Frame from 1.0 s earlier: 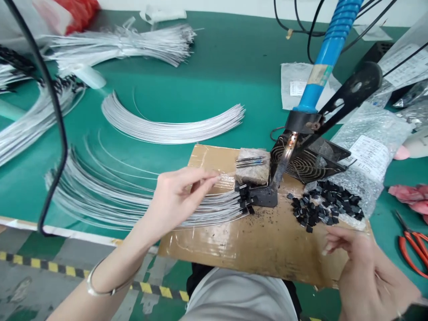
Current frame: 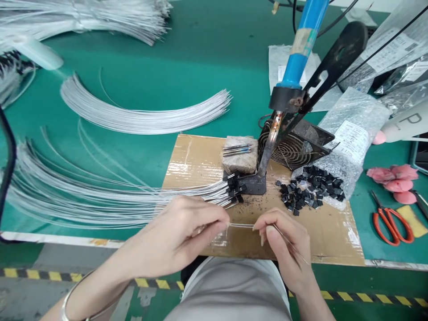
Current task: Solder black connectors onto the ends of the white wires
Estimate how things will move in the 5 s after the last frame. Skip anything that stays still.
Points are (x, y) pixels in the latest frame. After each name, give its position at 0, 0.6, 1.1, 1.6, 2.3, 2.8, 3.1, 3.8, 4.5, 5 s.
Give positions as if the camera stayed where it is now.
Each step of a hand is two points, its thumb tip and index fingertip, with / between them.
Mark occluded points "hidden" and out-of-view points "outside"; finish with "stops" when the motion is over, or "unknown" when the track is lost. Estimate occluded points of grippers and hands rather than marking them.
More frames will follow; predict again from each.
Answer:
pair of white wires: (152, 189) (152, 184) (149, 186) (142, 187) (139, 190) stops
thin solder wire: (288, 241) (278, 238) (277, 240) (283, 230) (294, 225) (292, 231) (290, 230) (291, 229) stops
left hand: (182, 217)/(177, 241) (191, 218)/(181, 234) (192, 218)/(191, 230) (204, 211)/(204, 223) (207, 206)/(208, 216) (206, 206)/(207, 214) (203, 205)/(204, 215) (204, 208)/(204, 222) (203, 207)/(206, 219) (205, 204)/(207, 216)
right hand: (224, 223)/(215, 233) (217, 221)/(221, 244) (217, 223)/(219, 243) (231, 208)/(229, 228) (234, 225)/(200, 254) (220, 207)/(213, 204) (219, 207)/(213, 203) (220, 209)/(216, 209) (219, 206)/(214, 209) (226, 204)/(214, 203)

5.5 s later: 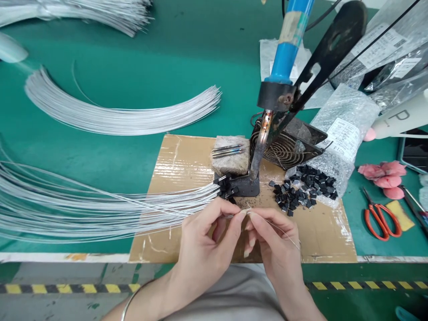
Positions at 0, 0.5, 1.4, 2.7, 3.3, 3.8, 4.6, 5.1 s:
pair of white wires: (124, 198) (124, 196) (123, 196) (123, 193) (128, 194) (135, 189) (136, 185) (134, 179)
thin solder wire: (285, 235) (288, 229) (290, 230) (341, 231) (307, 230) (297, 225) (294, 233) (284, 224)
small black connector: hidden hidden hidden (305, 211) (270, 211) (256, 208) (253, 207) (249, 191)
left hand: (198, 210)/(200, 222) (198, 216)/(201, 229) (196, 215)/(201, 226) (200, 207)/(204, 215) (196, 203)/(196, 211) (200, 202)/(204, 210) (206, 201)/(210, 211) (202, 187)/(203, 195)
right hand: (210, 213)/(208, 213) (213, 217)/(211, 224) (214, 214)/(212, 223) (250, 209)/(253, 210) (232, 205)/(230, 205) (220, 203)/(218, 202) (235, 198)/(214, 195) (232, 201)/(231, 215)

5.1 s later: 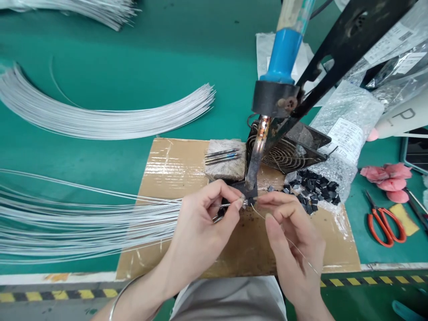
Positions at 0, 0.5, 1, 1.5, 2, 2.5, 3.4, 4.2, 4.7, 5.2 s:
pair of white wires: (120, 193) (118, 191) (117, 189) stops
thin solder wire: (290, 242) (287, 229) (287, 228) (287, 229) (287, 229) (288, 230) (289, 232) (289, 233) (286, 235) (282, 237)
left hand: (198, 198)/(199, 207) (201, 191)/(201, 199) (201, 190)/(201, 198) (198, 190)/(201, 198) (199, 191)/(202, 198) (198, 192)/(201, 202) stops
right hand: (231, 212)/(230, 228) (221, 203)/(229, 218) (221, 202)/(227, 217) (221, 201)/(227, 215) (221, 202)/(227, 218) (220, 202)/(228, 217) (220, 201)/(226, 216) (219, 200)/(224, 217) (219, 203)/(223, 219) (218, 206)/(220, 219)

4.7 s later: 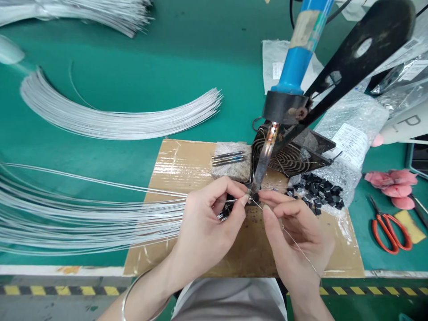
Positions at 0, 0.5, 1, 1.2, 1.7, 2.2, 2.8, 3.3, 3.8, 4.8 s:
pair of white wires: (124, 187) (126, 188) (125, 188) (124, 188) (124, 188) (126, 189) (124, 189) (126, 189) (125, 190) (104, 209)
thin solder wire: (290, 237) (286, 239) (283, 240) (283, 241) (282, 240) (282, 241) (282, 241) (282, 242) (283, 242) (343, 245)
small black connector: (254, 200) (253, 200) (253, 200) (253, 200) (254, 200) (254, 200) (254, 201) (254, 201) (254, 201) (226, 200)
left hand: (204, 194)/(207, 205) (203, 193)/(207, 204) (204, 194)/(208, 205) (204, 194)/(208, 205) (203, 196)/(207, 206) (203, 195)/(207, 205) (202, 196)/(205, 206) (203, 195)/(206, 205) (203, 195)/(205, 204) (165, 192)/(168, 193)
right hand: (224, 204)/(228, 220) (223, 207)/(225, 220) (220, 208)/(223, 218) (219, 209)/(222, 218) (219, 209)/(220, 217) (219, 208)/(220, 217) (218, 209)/(220, 217) (218, 208)/(220, 219) (219, 207)/(220, 216) (317, 213)/(277, 204)

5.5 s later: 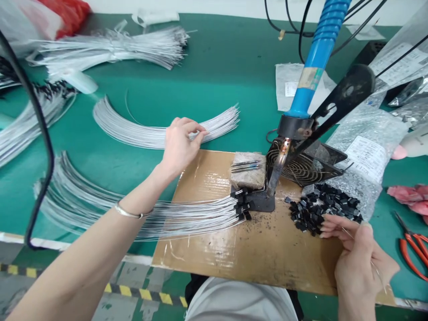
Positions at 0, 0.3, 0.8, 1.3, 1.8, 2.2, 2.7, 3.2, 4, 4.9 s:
pair of white wires: hidden (159, 145) (162, 199) (151, 208) (135, 217) (148, 208) (143, 223) (149, 206) (150, 202) (151, 204)
thin solder wire: (364, 252) (362, 251) (294, 280) (310, 268) (277, 260) (284, 256) (300, 241) (294, 254) (300, 248) (302, 254)
left hand: (165, 128)/(165, 134) (150, 127)/(150, 133) (169, 231)/(164, 251) (164, 236)/(160, 258) (146, 223)/(149, 232) (202, 241)/(214, 251) (214, 222)/(208, 238) (210, 219)/(209, 230) (213, 224)/(209, 241) (212, 224)/(213, 237)
right hand: (327, 223)/(289, 218) (325, 222)/(290, 218) (205, 253)/(205, 262) (224, 239)/(231, 254) (211, 240)/(211, 254) (217, 236)/(218, 250) (273, 221)/(230, 227) (225, 222)/(215, 219) (224, 226)/(220, 234) (227, 224)/(224, 229)

